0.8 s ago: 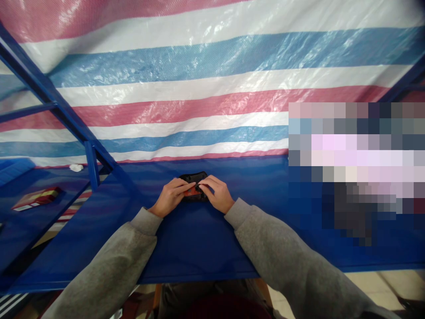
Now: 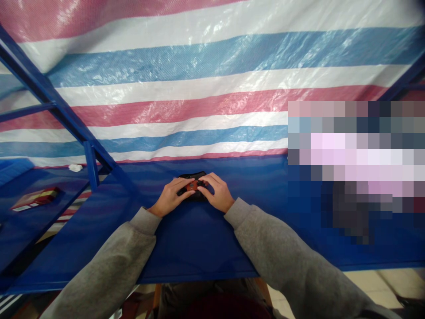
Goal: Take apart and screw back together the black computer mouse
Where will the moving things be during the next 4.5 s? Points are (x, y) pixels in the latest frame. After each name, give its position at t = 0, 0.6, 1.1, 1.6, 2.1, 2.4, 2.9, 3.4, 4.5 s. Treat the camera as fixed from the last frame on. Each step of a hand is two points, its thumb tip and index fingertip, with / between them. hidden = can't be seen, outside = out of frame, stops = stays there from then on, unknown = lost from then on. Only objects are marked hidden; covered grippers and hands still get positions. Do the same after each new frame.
black mouse top shell: (195, 175) (195, 175) (195, 175) (195, 178) (193, 177) (194, 175) (194, 179) (192, 183) (193, 189)
left hand: (192, 193)/(195, 180) (195, 197)/(194, 174) (196, 199)/(196, 175) (188, 185)/(188, 173) (188, 185)/(189, 181) (185, 182)/(188, 177) (180, 176)/(185, 176) (182, 176)/(186, 177) (192, 203)/(194, 178)
right hand: (200, 187)/(198, 181) (203, 189)/(202, 184) (202, 195)/(201, 191) (201, 196)/(201, 191) (201, 195)/(200, 191) (206, 182)/(205, 171) (203, 184)/(205, 164) (197, 193)/(197, 172) (195, 200)/(195, 182)

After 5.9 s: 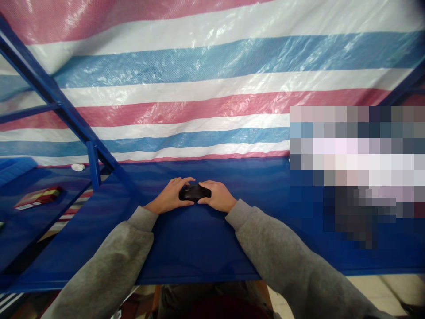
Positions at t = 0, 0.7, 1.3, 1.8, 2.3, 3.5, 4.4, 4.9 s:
black mouse base: (195, 198) (194, 194) (194, 190) stops
small blue and red screwdriver: (175, 196) (175, 196) (175, 196) (175, 196) (174, 192) (177, 179) (182, 176) (180, 177)
left hand: (193, 203)/(195, 181) (192, 196)/(193, 183) (189, 187)/(192, 182) (178, 178)/(175, 175) (178, 179)/(178, 177) (169, 170)/(168, 166) (180, 173)/(172, 165) (176, 172)/(168, 164)
right hand: (198, 202)/(197, 185) (198, 196)/(196, 182) (199, 191)/(198, 179) (198, 198)/(195, 181) (198, 198)/(195, 181) (193, 196)/(193, 194) (201, 192)/(201, 195) (201, 187)/(203, 194)

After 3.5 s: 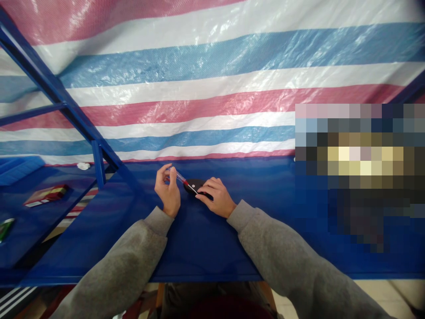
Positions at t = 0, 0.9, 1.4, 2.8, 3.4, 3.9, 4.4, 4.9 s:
left hand: (173, 169)/(171, 165) (183, 172)/(176, 164) (179, 171)/(171, 164) stops
right hand: (196, 195)/(197, 193) (204, 191)/(205, 195) (204, 186)/(206, 194) (208, 184)/(203, 184) (208, 184)/(203, 181) (209, 183)/(204, 181) (207, 185)/(201, 182) (205, 186)/(203, 178)

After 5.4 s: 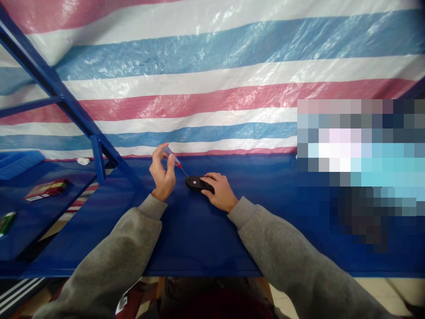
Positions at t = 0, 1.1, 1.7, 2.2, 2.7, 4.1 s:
small blue and red screwdriver: (177, 162) (185, 169) (180, 165) stops
left hand: (173, 156)/(167, 145) (182, 160)/(186, 154) (173, 156)/(183, 164) (174, 157)/(183, 163) (179, 159)/(183, 163) (176, 155)/(182, 160)

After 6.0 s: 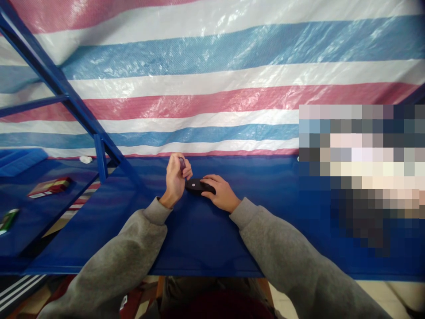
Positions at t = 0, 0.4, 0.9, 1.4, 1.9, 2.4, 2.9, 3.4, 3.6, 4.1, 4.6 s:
small blue and red screwdriver: (183, 166) (183, 166) (183, 167) (182, 167) (182, 156) (186, 161) stops
left hand: (177, 155)/(185, 162) (177, 156)/(185, 162) (177, 156)/(187, 165) (174, 156)/(185, 164) (176, 145)/(186, 157) (181, 150)/(189, 158) (179, 151)/(188, 157) (182, 152)/(184, 154) (180, 151)/(187, 158) (182, 152)/(184, 153) (183, 152)/(185, 154)

